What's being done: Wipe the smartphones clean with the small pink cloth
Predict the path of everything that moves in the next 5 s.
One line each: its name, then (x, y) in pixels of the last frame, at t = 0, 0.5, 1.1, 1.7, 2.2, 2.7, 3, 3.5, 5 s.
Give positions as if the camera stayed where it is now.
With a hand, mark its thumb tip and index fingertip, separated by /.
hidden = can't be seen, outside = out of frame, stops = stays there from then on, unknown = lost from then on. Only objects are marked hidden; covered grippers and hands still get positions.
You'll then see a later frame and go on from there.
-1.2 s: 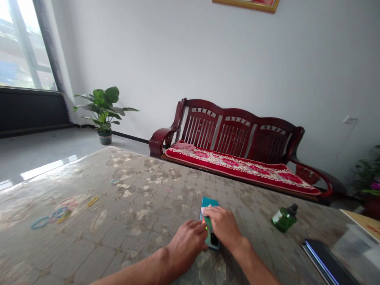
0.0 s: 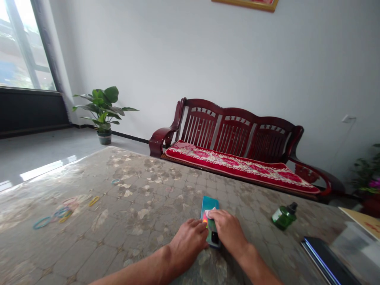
small pink cloth: (210, 213) (209, 209) (205, 206) (207, 216) (212, 215) (210, 220) (211, 220) (211, 216) (206, 207)
left hand: (209, 248)/(206, 239) (208, 246)/(204, 244) (205, 247)/(203, 246) (205, 232)/(208, 229) (203, 231)/(210, 215) (203, 230)/(207, 224) (208, 221)/(207, 222) (207, 217)/(205, 221) (200, 245)/(204, 247)
right hand: (216, 218)/(205, 215) (214, 215)/(205, 215) (210, 213)/(200, 210) (213, 215)/(206, 214) (217, 217)/(211, 203) (211, 221)/(203, 211) (211, 221)/(203, 208) (209, 218)/(205, 197) (212, 212)/(204, 214)

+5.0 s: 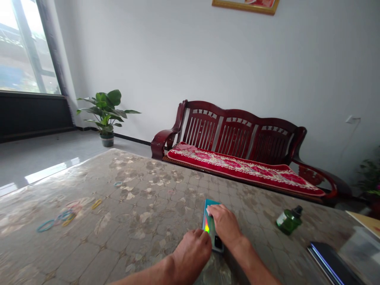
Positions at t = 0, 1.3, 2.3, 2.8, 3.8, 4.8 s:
small pink cloth: (209, 211) (212, 218) (214, 226) (208, 210) (214, 217) (213, 221)
left hand: (203, 249)/(207, 252) (203, 251)/(206, 249) (204, 254)/(207, 251) (203, 253)/(206, 252) (203, 252)/(206, 252) (210, 218)/(222, 217)
right hand: (214, 215)/(207, 218) (215, 221)/(210, 226) (218, 228)/(212, 233) (211, 214)/(206, 218) (219, 220)/(212, 224) (215, 228)/(208, 229)

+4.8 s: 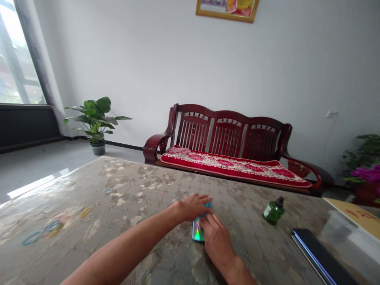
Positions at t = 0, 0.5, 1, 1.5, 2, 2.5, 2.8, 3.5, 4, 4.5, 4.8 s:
teal iridescent smartphone: (201, 221) (200, 221) (193, 220) (194, 220) (194, 218) (191, 218) (193, 219) (193, 218) (193, 218) (196, 217) (199, 217)
small pink cloth: (202, 219) (204, 219) (200, 216) (204, 225) (203, 222) (195, 211) (202, 213) (202, 219) (198, 220) (209, 214) (211, 208)
left hand: (201, 216)/(212, 214) (190, 227)/(198, 207) (186, 233)/(188, 211) (188, 232)/(187, 212) (189, 232)/(187, 212) (189, 231)/(187, 213) (189, 231)/(187, 213) (189, 231)/(188, 212) (189, 231)/(189, 210) (185, 229)/(189, 217) (190, 222)/(189, 221)
right hand: (204, 225)/(198, 226) (207, 221)/(203, 227) (205, 219)/(198, 220) (210, 228)/(201, 229) (209, 225)/(201, 227) (202, 213)/(195, 217) (206, 214)/(200, 218) (208, 221)/(200, 225) (204, 222)/(197, 225) (215, 216)/(207, 216) (218, 210)/(210, 208)

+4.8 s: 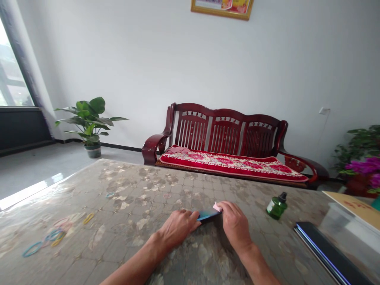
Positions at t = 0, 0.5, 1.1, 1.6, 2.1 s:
teal iridescent smartphone: (205, 216) (208, 210) stops
small pink cloth: (217, 207) (204, 208) (203, 204) (207, 201) (222, 196)
left hand: (197, 222)/(195, 221) (197, 217)/(194, 219) (194, 213)/(192, 216) stops
right hand: (224, 208)/(216, 207) (209, 216)/(200, 207) (206, 215)/(196, 205) (212, 210)/(203, 201) (227, 201)/(221, 195)

